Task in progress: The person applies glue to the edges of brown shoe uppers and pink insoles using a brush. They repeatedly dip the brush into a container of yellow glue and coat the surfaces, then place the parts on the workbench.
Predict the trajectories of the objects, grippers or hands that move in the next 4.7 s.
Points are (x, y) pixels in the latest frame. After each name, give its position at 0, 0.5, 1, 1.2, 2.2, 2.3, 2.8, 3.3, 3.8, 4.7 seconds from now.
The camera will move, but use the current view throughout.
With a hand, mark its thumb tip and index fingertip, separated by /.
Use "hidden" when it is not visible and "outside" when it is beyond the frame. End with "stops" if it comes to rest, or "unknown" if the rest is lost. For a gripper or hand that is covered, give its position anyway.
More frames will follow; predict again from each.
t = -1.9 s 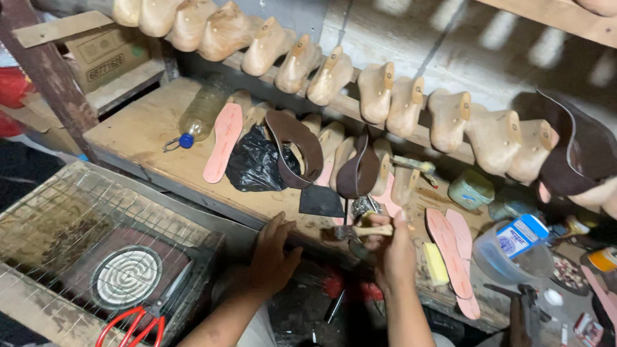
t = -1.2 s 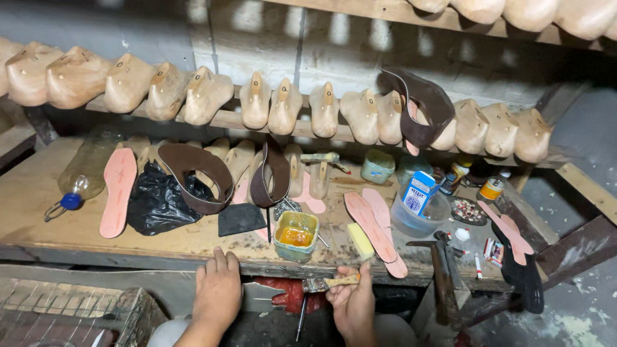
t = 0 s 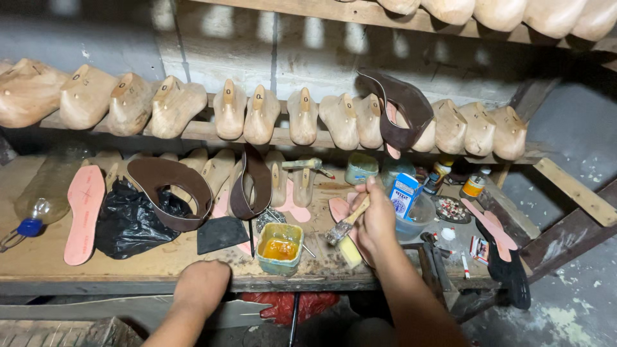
glue brush with orange-tipped wooden handle: (351, 219) (380, 200) (420, 167) (361, 253) (299, 229) (294, 231) (316, 223) (308, 237) (276, 229) (289, 246)
brown shoe upper: (400, 110) (400, 110) (402, 103) (300, 191) (211, 313) (208, 311) (225, 303) (175, 313) (171, 314) (185, 304)
left hand: (216, 278)/(217, 280) (220, 282)/(220, 283) (219, 273)/(215, 276) (252, 255)/(248, 238) (227, 306)/(234, 290) (221, 310)/(228, 286) (213, 304)/(218, 281) (195, 297)/(209, 282) (192, 293)/(205, 273) (202, 293)/(214, 274)
right hand: (373, 180)/(359, 190) (400, 156)/(396, 159) (396, 158)/(404, 155) (341, 256)/(344, 241) (295, 236)/(298, 227) (292, 239)/(295, 230) (314, 225)/(312, 223) (295, 255)/(292, 242) (252, 250)/(255, 228) (269, 256)/(269, 246)

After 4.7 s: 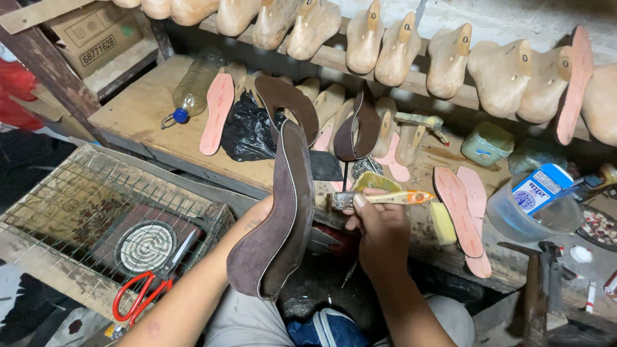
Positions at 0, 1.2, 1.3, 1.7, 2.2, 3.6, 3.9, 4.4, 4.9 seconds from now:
glue brush with orange-tipped wooden handle: (380, 199) (357, 199) (353, 203) (352, 211) (364, 205) (340, 218) (337, 204) (329, 214) (322, 220)
brown shoe upper: (278, 214) (277, 216) (272, 215) (270, 210) (271, 212) (267, 212) (257, 224) (287, 219) (288, 233)
left hand: (291, 211)/(303, 199) (290, 204)/(305, 194) (285, 208)/(299, 197) (282, 201)/(282, 201) (284, 201)/(286, 204) (274, 191)/(288, 187) (292, 201)/(296, 187) (283, 197)/(288, 200) (265, 198)/(278, 189)
right hand: (358, 201)/(360, 192) (330, 208)/(335, 196) (327, 214)/(332, 202) (326, 221)/(332, 210) (334, 214)/(339, 201) (321, 228)/(333, 205) (317, 219)/(335, 190) (319, 215)/(315, 202) (308, 222)/(304, 203)

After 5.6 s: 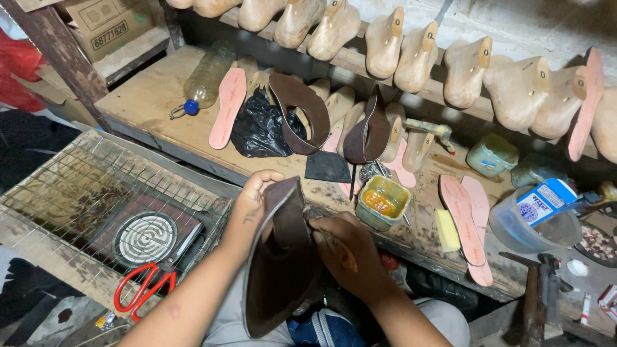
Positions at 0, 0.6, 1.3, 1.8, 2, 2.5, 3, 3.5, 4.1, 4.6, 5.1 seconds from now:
glue brush with orange-tipped wooden handle: (330, 239) (333, 232) (356, 222) (354, 217) (351, 223) (347, 223) (374, 212) (363, 211) (393, 191) (405, 197) (400, 202)
brown shoe upper: (280, 254) (272, 256) (277, 255) (276, 248) (272, 247) (272, 236) (288, 240) (287, 236) (276, 216) (273, 213) (286, 221)
left hand: (285, 192)/(287, 178) (280, 193)/(284, 178) (277, 198)/(282, 183) (274, 191)/(284, 183) (273, 198)/(280, 194) (269, 180)/(275, 172) (308, 221)/(314, 214) (303, 217)/(309, 206) (285, 212)/(289, 204) (291, 210)/(293, 194) (308, 215)/(315, 195)
right hand: (317, 238)/(316, 221) (321, 234)/(319, 217) (342, 221)/(336, 212) (338, 221)/(334, 211) (334, 223)/(331, 214) (330, 233)/(341, 206) (362, 212)/(355, 201) (351, 211)/(344, 204) (386, 193)/(395, 189) (397, 199)/(403, 192) (383, 206)/(388, 197)

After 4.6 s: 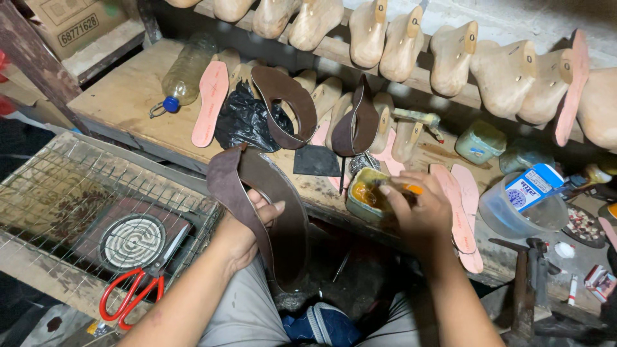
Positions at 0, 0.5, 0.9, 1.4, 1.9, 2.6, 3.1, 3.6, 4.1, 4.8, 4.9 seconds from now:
glue brush with orange-tipped wooden handle: (395, 189) (391, 194) (374, 191) (358, 192) (361, 204) (358, 208) (369, 205) (368, 209) (370, 210) (359, 207) (358, 212)
brown shoe upper: (262, 212) (276, 219) (276, 220) (273, 218) (261, 211) (253, 205) (244, 212) (235, 222) (227, 247) (225, 252) (222, 252)
left hand: (280, 208)/(282, 191) (298, 212)/(305, 191) (300, 218)/(310, 193) (294, 214)/(302, 191) (289, 211)/(292, 191) (282, 205)/(284, 184) (280, 221)/(289, 199) (280, 215)/(290, 208) (282, 220)/(276, 227) (277, 214)/(284, 214) (274, 211)/(281, 209)
right hand: (388, 192)/(394, 184) (374, 200)/(378, 190) (352, 196)/(357, 184) (337, 200)/(342, 190) (341, 213)/(344, 202) (339, 213)/(341, 202) (346, 210)/(347, 201) (345, 212)/(348, 203) (346, 212)/(348, 203) (336, 212)/(339, 202) (335, 215)/(336, 207)

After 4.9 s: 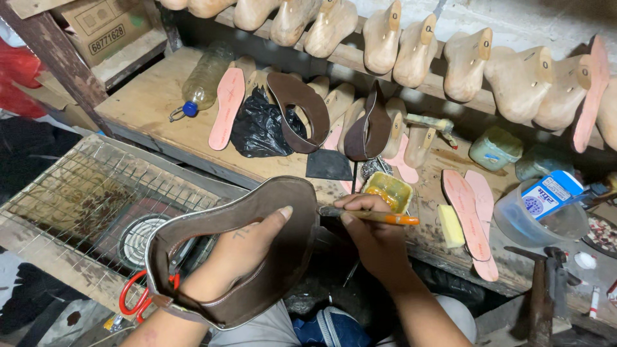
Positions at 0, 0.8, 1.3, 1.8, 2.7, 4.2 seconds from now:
glue brush with orange-tipped wooden handle: (368, 216) (367, 209) (357, 227) (353, 229) (363, 201) (323, 207)
brown shoe upper: (235, 251) (268, 259) (264, 245) (261, 237) (263, 252) (171, 195)
left hand: (287, 213)/(293, 211) (293, 204)/(300, 186) (283, 191)/(289, 179) (276, 184)/(280, 168) (300, 218)/(313, 209) (177, 180)/(164, 183)
right hand: (346, 218)/(347, 210) (347, 206)/(346, 200) (336, 226)/(335, 218) (333, 232)/(333, 223) (341, 203)/(342, 193) (307, 251)/(335, 197)

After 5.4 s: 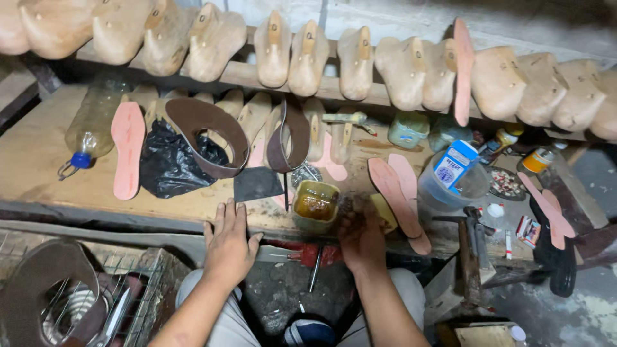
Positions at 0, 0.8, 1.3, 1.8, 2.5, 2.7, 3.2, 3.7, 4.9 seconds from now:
glue brush with orange-tipped wooden handle: (355, 210) (355, 214) (355, 214) (355, 214) (355, 214) (355, 214) (357, 208) (340, 190) (316, 186)
pink insole: (394, 198) (394, 198) (390, 190) (399, 163) (302, 209) (275, 230) (271, 260) (251, 254) (230, 205)
left hand: (258, 238)/(240, 205) (238, 244)/(242, 211) (241, 244)/(245, 210) (240, 244)/(244, 211) (272, 242)/(259, 208) (263, 234)/(272, 217) (261, 245)/(272, 224) (229, 230)/(262, 219) (247, 231)/(220, 184)
right hand: (369, 206)/(360, 208) (382, 220)/(373, 226) (393, 224)/(407, 201) (412, 183)/(414, 177) (346, 232)/(342, 223) (351, 228)/(338, 229) (373, 203)/(360, 204) (339, 192)/(341, 190) (316, 190)/(306, 182)

